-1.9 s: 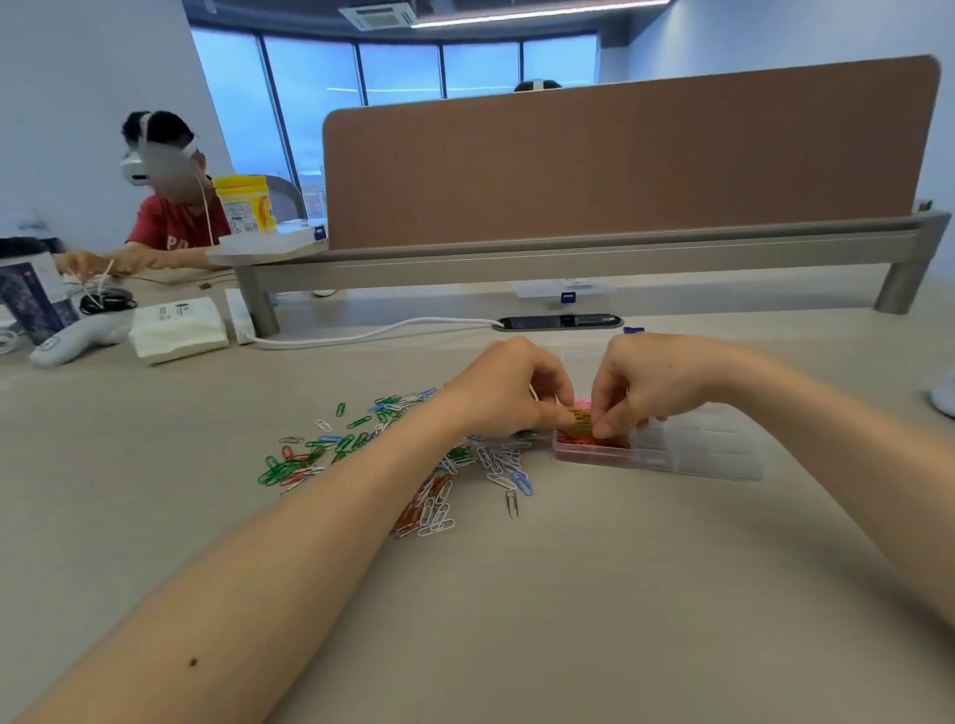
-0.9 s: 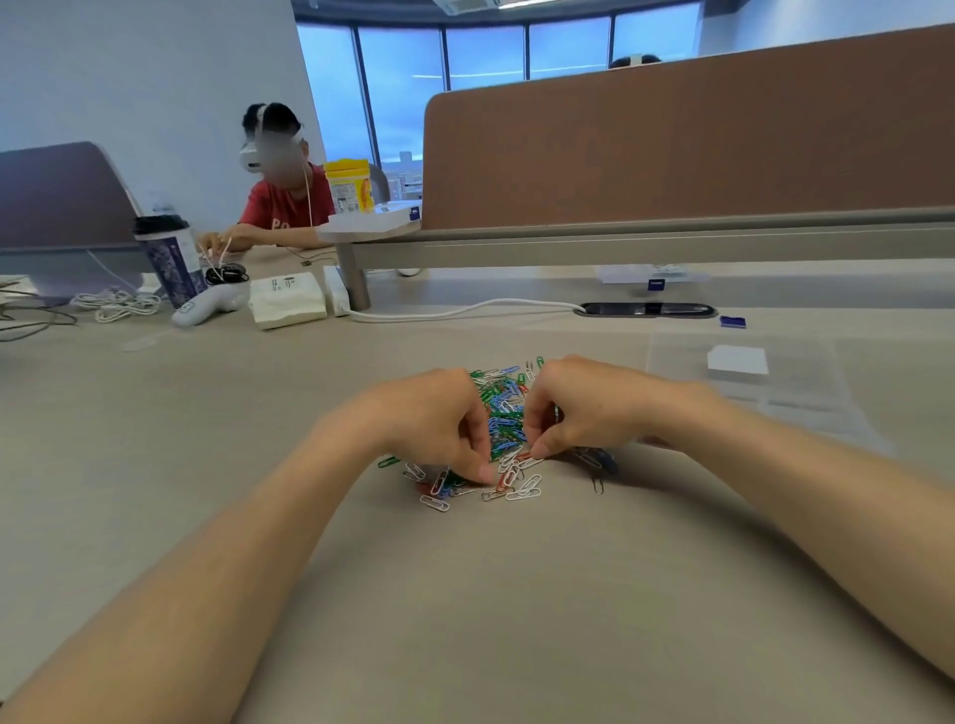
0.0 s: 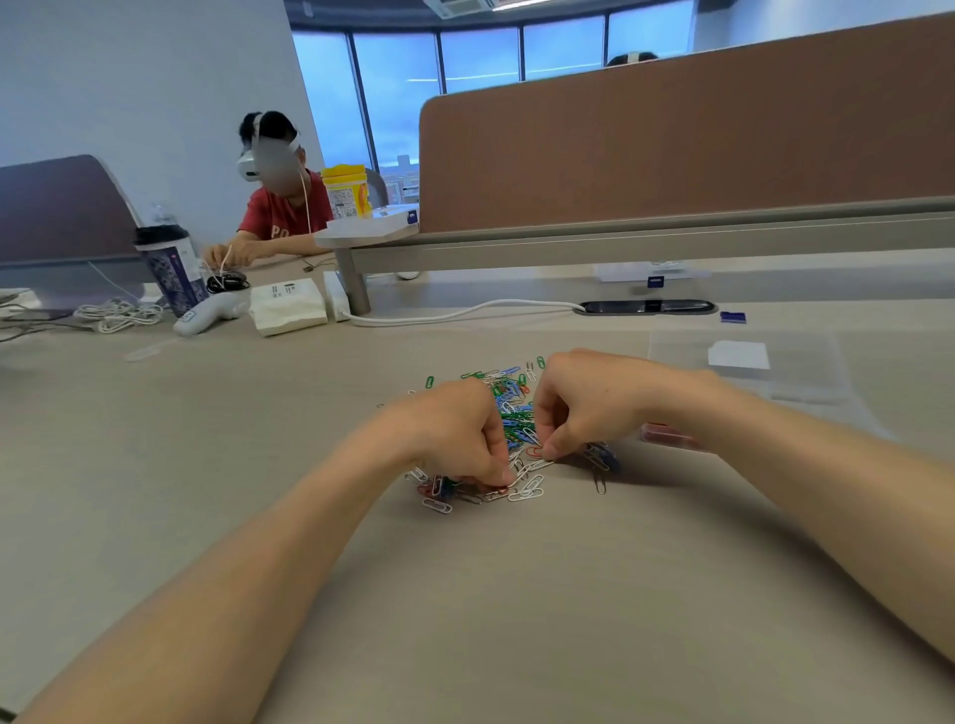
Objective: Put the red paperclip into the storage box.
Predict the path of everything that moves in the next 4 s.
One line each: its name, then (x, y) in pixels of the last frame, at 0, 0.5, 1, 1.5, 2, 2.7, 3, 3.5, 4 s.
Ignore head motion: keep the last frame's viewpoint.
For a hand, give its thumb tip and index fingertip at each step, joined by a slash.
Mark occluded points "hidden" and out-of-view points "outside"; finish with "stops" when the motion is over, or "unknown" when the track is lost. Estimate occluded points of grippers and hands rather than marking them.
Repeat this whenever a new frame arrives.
red paperclip: (504, 481) (504, 468) (504, 455) (518, 424) (694, 409) hidden hidden hidden hidden
red paperclip: (534, 452) (535, 448) (544, 441) (579, 414) (706, 414) hidden hidden hidden hidden
left hand: (513, 475)/(503, 470) (493, 466)/(511, 474) (501, 446)/(506, 459) (513, 415)/(529, 413) (682, 409)/(693, 400) (465, 393)/(457, 394) (438, 412)/(433, 403) (458, 394)/(462, 393) (476, 386)/(474, 392)
right hand: (538, 451)/(548, 448) (542, 446)/(552, 440) (545, 438)/(554, 433) (583, 412)/(592, 414) (708, 409)/(716, 416) (515, 401)/(528, 408) (469, 417)/(496, 411) (479, 406)/(487, 410) (467, 403)/(474, 403)

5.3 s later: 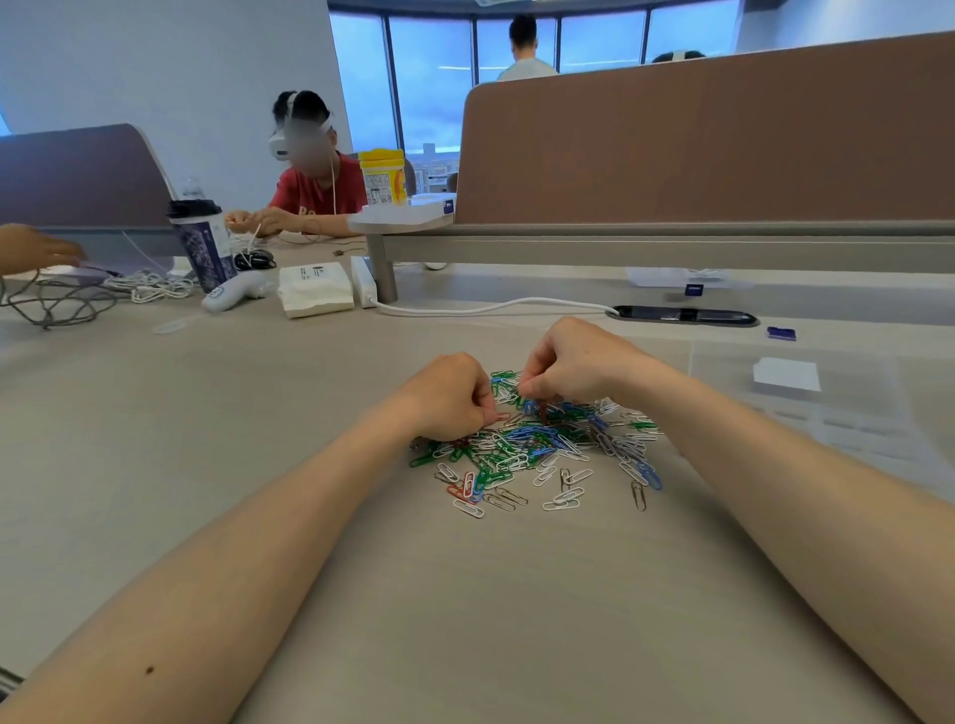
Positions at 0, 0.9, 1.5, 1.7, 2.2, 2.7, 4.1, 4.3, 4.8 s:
red paperclip: (540, 406) (535, 406) (540, 403) (532, 415) (543, 423) (545, 426) (738, 433) hidden hidden
left hand: (489, 412)/(491, 416) (510, 399)/(510, 398) (487, 414)/(483, 408) (457, 451)/(464, 441) (452, 422)/(464, 420) (452, 438)/(458, 440) (704, 425)/(710, 419) (657, 400)/(657, 397) (478, 393)/(477, 393)
right hand: (518, 387)/(521, 392) (522, 392)/(521, 395) (529, 388)/(531, 395) (522, 400)/(522, 408) (530, 401)/(531, 412) (533, 401)/(530, 411) (728, 412)/(728, 417) (700, 386)/(703, 390) (572, 394)/(577, 396)

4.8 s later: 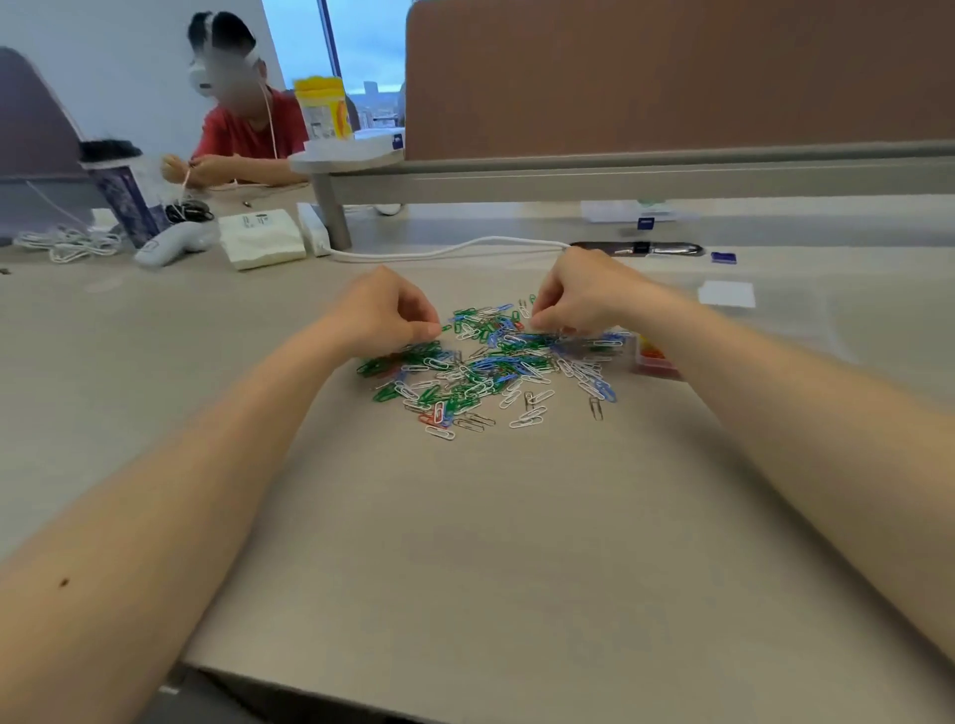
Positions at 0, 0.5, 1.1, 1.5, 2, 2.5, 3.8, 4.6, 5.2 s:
left hand: (439, 328)/(438, 328) (490, 312)/(496, 311) (498, 307)/(502, 304) (498, 320)/(503, 318) (499, 323)/(501, 322) (482, 307)/(490, 307) (496, 296)/(505, 288) (502, 289)/(517, 282) (495, 292)/(518, 274)
right hand: (529, 322)/(535, 325) (520, 323)/(522, 319) (527, 323)/(529, 318) (535, 287)/(534, 291) (535, 293)/(530, 299) (531, 295)/(527, 301) (506, 302)/(510, 309) (515, 304)/(517, 302) (518, 302)/(518, 300)

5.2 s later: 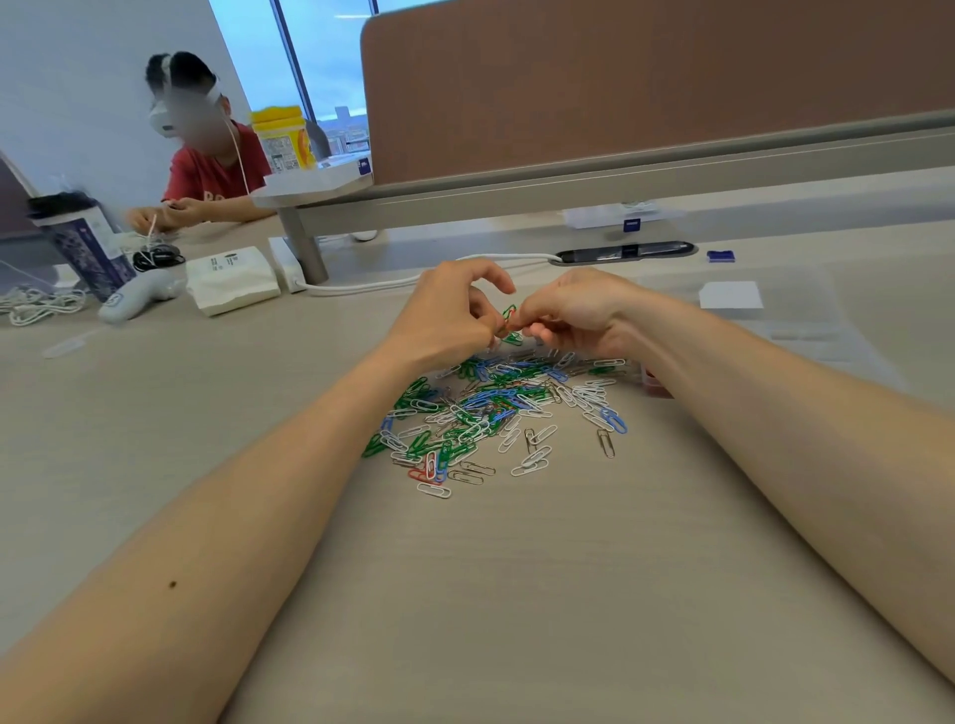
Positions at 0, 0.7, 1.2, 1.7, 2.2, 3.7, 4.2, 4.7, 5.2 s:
bunch of red paperclips: hidden hidden (504, 334) (431, 352) (430, 372) (435, 366) (425, 378) (427, 368) (423, 375)
red paperclip: hidden hidden (371, 422) (371, 422) (371, 422) (371, 422) (371, 422) (374, 421) (388, 367)
left hand: (486, 319)/(509, 297) (494, 317)/(493, 330) (478, 316)/(475, 319) (346, 392)/(359, 384) (348, 389)/(352, 392) (368, 386)/(368, 390) (391, 359)/(393, 361) (366, 418)/(365, 415) (385, 364)/(375, 374)
right hand: (512, 328)/(512, 325) (503, 336)/(499, 336) (485, 306)/(476, 328) (411, 331)/(401, 348) (408, 353)/(399, 368) (415, 345)/(405, 362) (409, 347)/(397, 375) (411, 346)/(406, 358) (406, 351)/(404, 363)

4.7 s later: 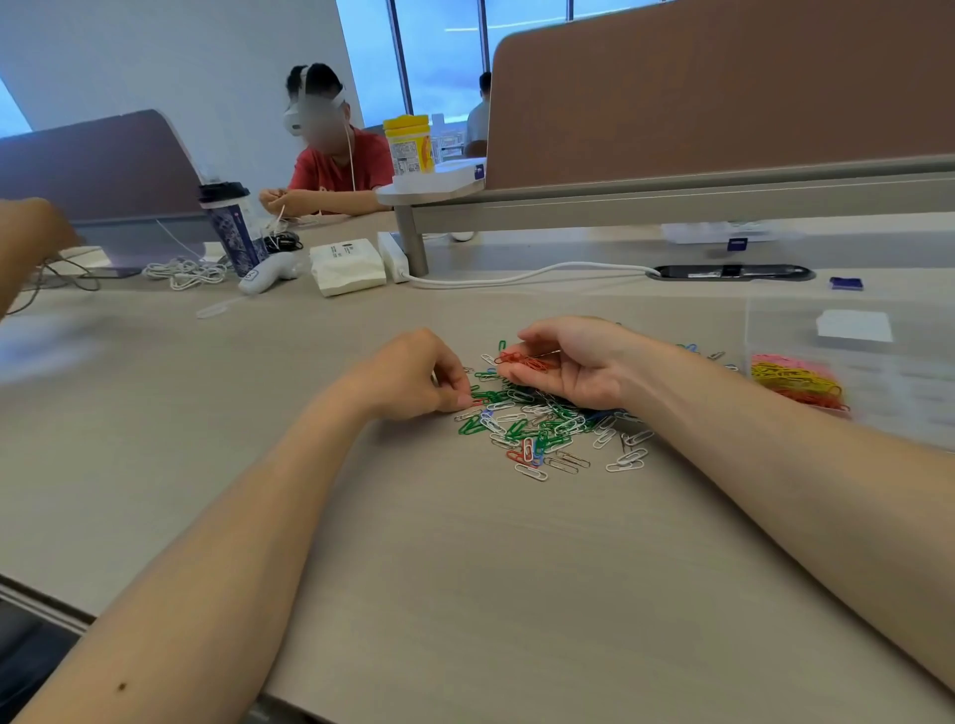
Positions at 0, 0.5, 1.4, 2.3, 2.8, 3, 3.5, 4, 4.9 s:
bunch of red paperclips: (527, 361) (522, 367) (537, 356) (537, 357) (537, 358) (536, 360) (539, 358) (549, 357) (603, 355)
red paperclip: (473, 403) (496, 355) hidden hidden hidden hidden hidden hidden hidden
red paperclip: (518, 457) (518, 457) (534, 454) (531, 451) (524, 463) (524, 463) (518, 467) (439, 542) (561, 393)
red paperclip: (528, 448) (528, 448) (538, 449) (536, 451) (535, 452) (532, 452) (529, 460) (516, 477) (559, 392)
left hand: (466, 400)/(465, 397) (492, 352)/(484, 360) (527, 446)/(529, 440) (528, 434)/(534, 436) (534, 443)/(541, 434) (523, 438)/(528, 437) (524, 439)/(525, 440) (486, 495)/(505, 447) (551, 391)/(540, 397)
right hand: (514, 339)/(508, 350) (510, 343)/(507, 354) (525, 335)/(521, 346) (522, 334)/(514, 343) (523, 335)/(515, 343) (523, 336)/(516, 344) (525, 336)/(516, 344) (534, 335)/(526, 345) (592, 331)/(579, 348)

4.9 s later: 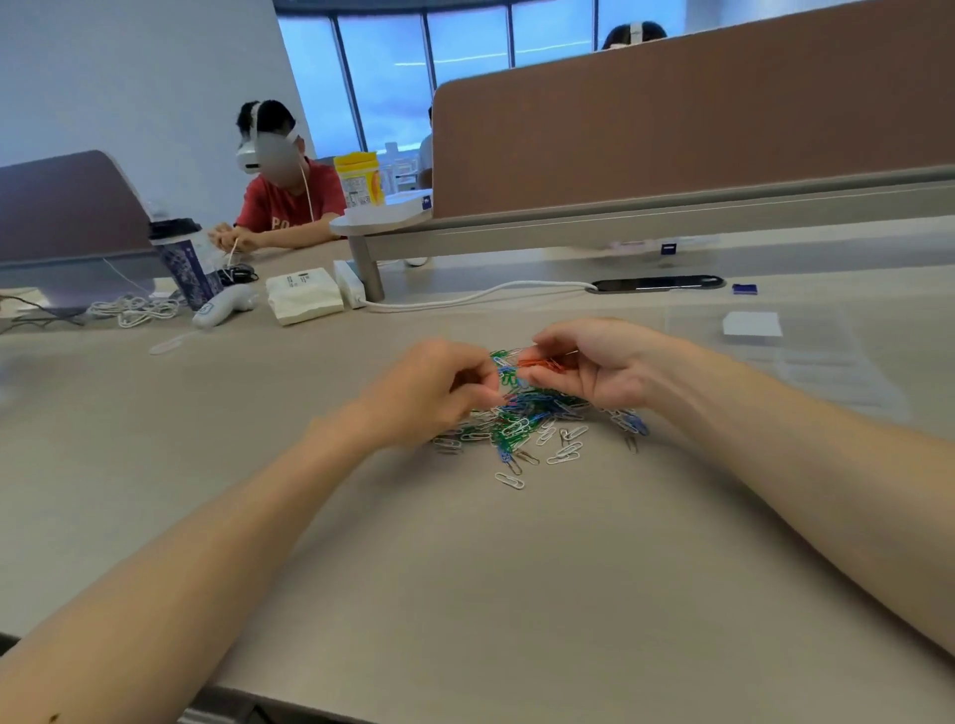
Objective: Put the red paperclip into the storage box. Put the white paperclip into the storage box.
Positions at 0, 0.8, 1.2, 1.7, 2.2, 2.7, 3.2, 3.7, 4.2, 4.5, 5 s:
bunch of red paperclips: (542, 363) (652, 363) (711, 363) (690, 382) (713, 383) stops
white paperclip: hidden hidden hidden hidden hidden hidden (599, 400) (599, 400) (603, 403) (606, 405) (615, 375)
white paperclip: hidden hidden hidden hidden hidden hidden (615, 401) (615, 401) (614, 401) (617, 403) (654, 346)
left hand: (496, 397)/(485, 402) (712, 324)/(691, 303) (687, 361)/(668, 345) (679, 378)/(684, 363) (705, 375)/(700, 379) (669, 340)/(668, 341) (593, 382)/(598, 370) (590, 408)/(600, 387) (597, 412)/(603, 392) (599, 410)/(603, 395) (613, 382)/(610, 377)
right hand: (530, 342)/(521, 358) (708, 329)/(685, 324) (719, 361)/(710, 356) (710, 381)/(694, 366) (722, 377)/(707, 365) (707, 366)/(700, 354) (619, 381)/(631, 376) (603, 406)/(617, 394) (614, 401)/(622, 392) (616, 399)/(620, 391) (655, 347)/(663, 349)

